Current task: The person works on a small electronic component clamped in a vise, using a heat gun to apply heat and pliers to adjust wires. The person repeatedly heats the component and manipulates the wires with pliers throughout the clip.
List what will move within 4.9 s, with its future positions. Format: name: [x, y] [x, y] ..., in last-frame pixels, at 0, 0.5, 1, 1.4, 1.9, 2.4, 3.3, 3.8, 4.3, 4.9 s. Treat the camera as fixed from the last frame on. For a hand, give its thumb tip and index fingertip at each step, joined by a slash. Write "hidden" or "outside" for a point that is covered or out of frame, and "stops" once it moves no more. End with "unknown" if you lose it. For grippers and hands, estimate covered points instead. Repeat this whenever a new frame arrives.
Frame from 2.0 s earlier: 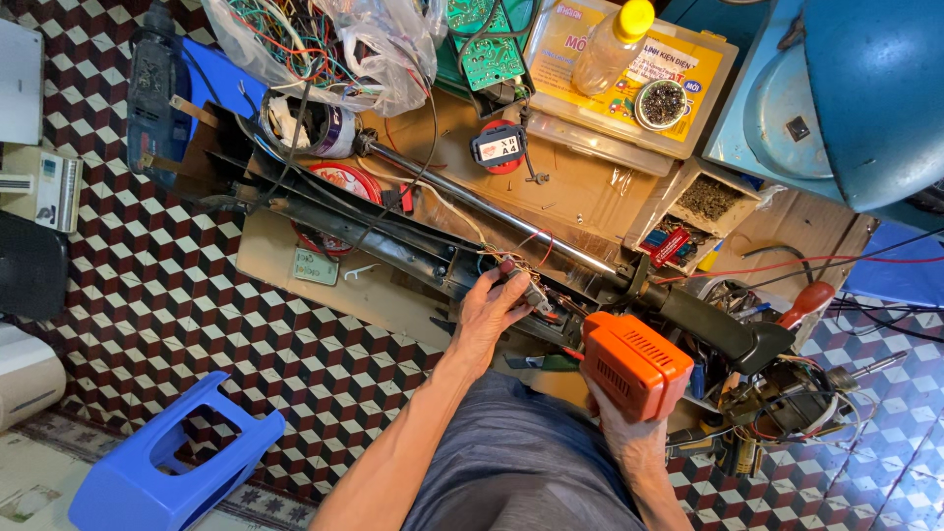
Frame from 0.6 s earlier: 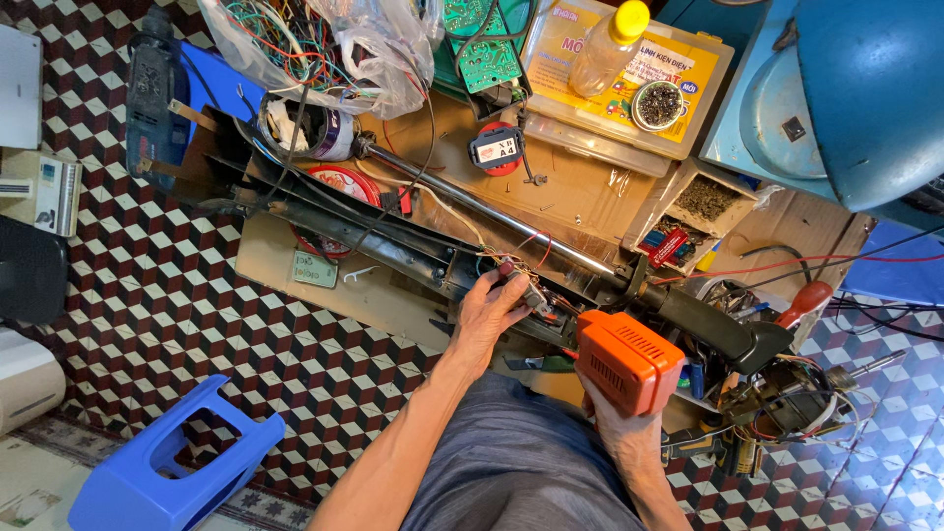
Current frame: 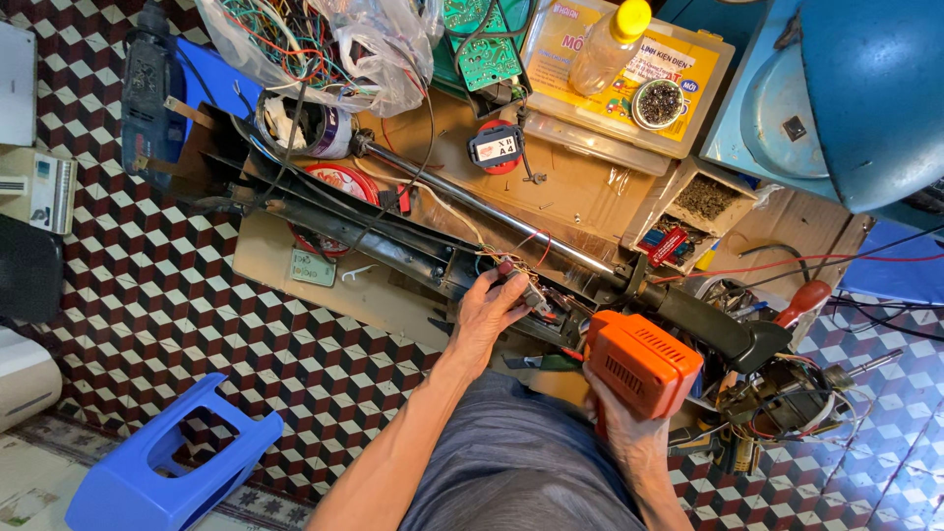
orange soldering gun: [637, 363] [636, 363] [633, 361] [631, 360] [629, 360] [638, 362] outside outside outside outside
left hand: [518, 280]/[518, 271] [520, 280]/[519, 271] [519, 280]/[519, 270] [519, 280]/[520, 271] [519, 281]/[519, 272] [518, 279]/[518, 270] [518, 276]/[536, 266] [525, 288]/[530, 275] [497, 283]/[505, 279] [493, 282]/[513, 263]
right hand: [586, 373]/[610, 340] [584, 375]/[607, 343] [584, 374]/[602, 351] [582, 373]/[595, 363] [580, 374]/[597, 354] [586, 374]/[612, 348] outside outside unknown

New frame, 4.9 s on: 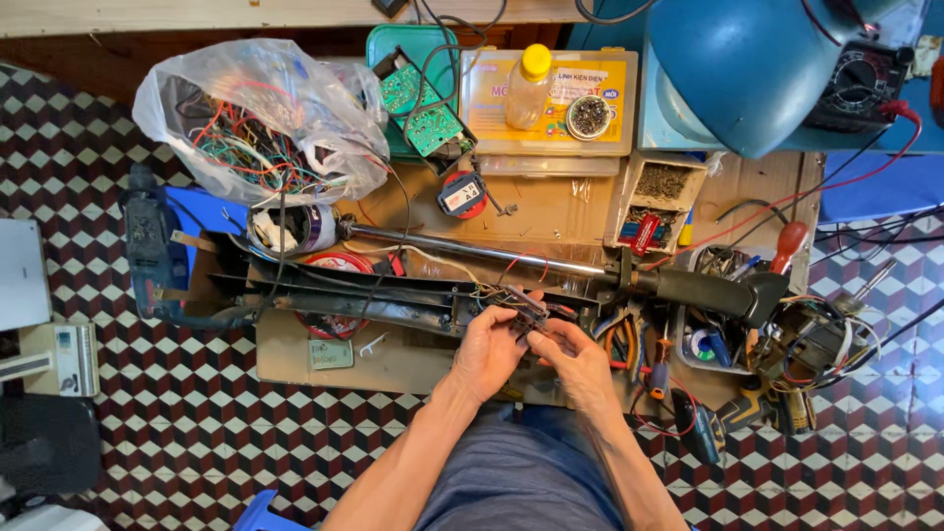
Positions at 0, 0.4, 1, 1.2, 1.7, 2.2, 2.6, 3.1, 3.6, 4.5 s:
push-button fan switch with wires: [524, 308] [531, 301] [550, 304] [547, 307] [538, 300] [534, 299] [526, 292] [509, 226] [523, 220] [531, 240]
left hand: [510, 310]/[522, 289] [516, 312]/[531, 300] [533, 282]/[563, 271] [543, 276]/[549, 269] [521, 274]/[523, 259] [512, 310]/[510, 278] [518, 313]/[512, 274] [502, 241]/[504, 259] [503, 203]/[494, 193] [537, 257]/[529, 214]
right hand: [536, 337]/[541, 322] [543, 323]/[548, 302] [555, 320]/[561, 302] [554, 319]/[559, 302] [555, 316]/[561, 298] [551, 316]/[559, 300] [550, 274]/[549, 275] [524, 238]/[518, 228] [536, 231]/[535, 218] [552, 232]/[537, 235]

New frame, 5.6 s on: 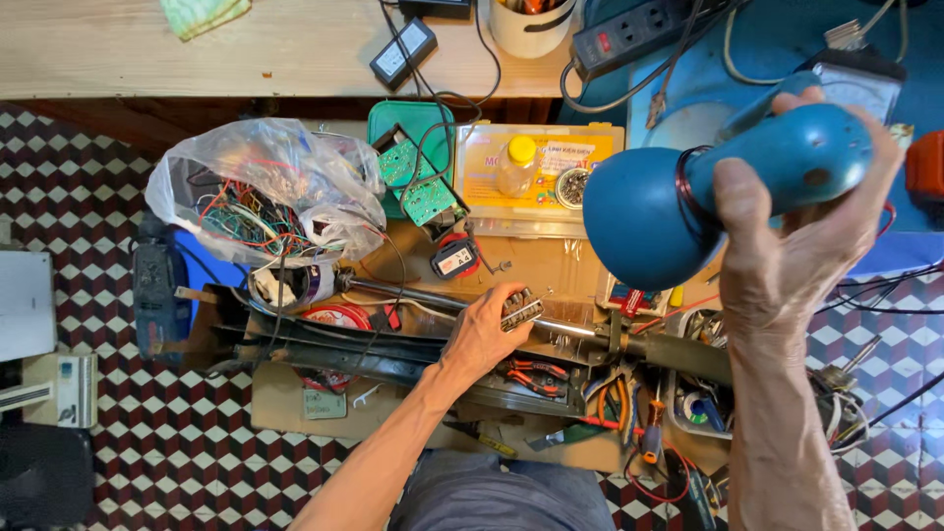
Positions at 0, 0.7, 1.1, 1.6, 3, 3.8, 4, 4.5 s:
right hand: [730, 179]/[830, 119] [712, 297]/[695, 291] [552, 325]/[548, 306] [552, 327]/[548, 308] [552, 323]/[548, 308] [551, 323]/[548, 313] [549, 324]/[547, 312] [545, 329]/[547, 311]

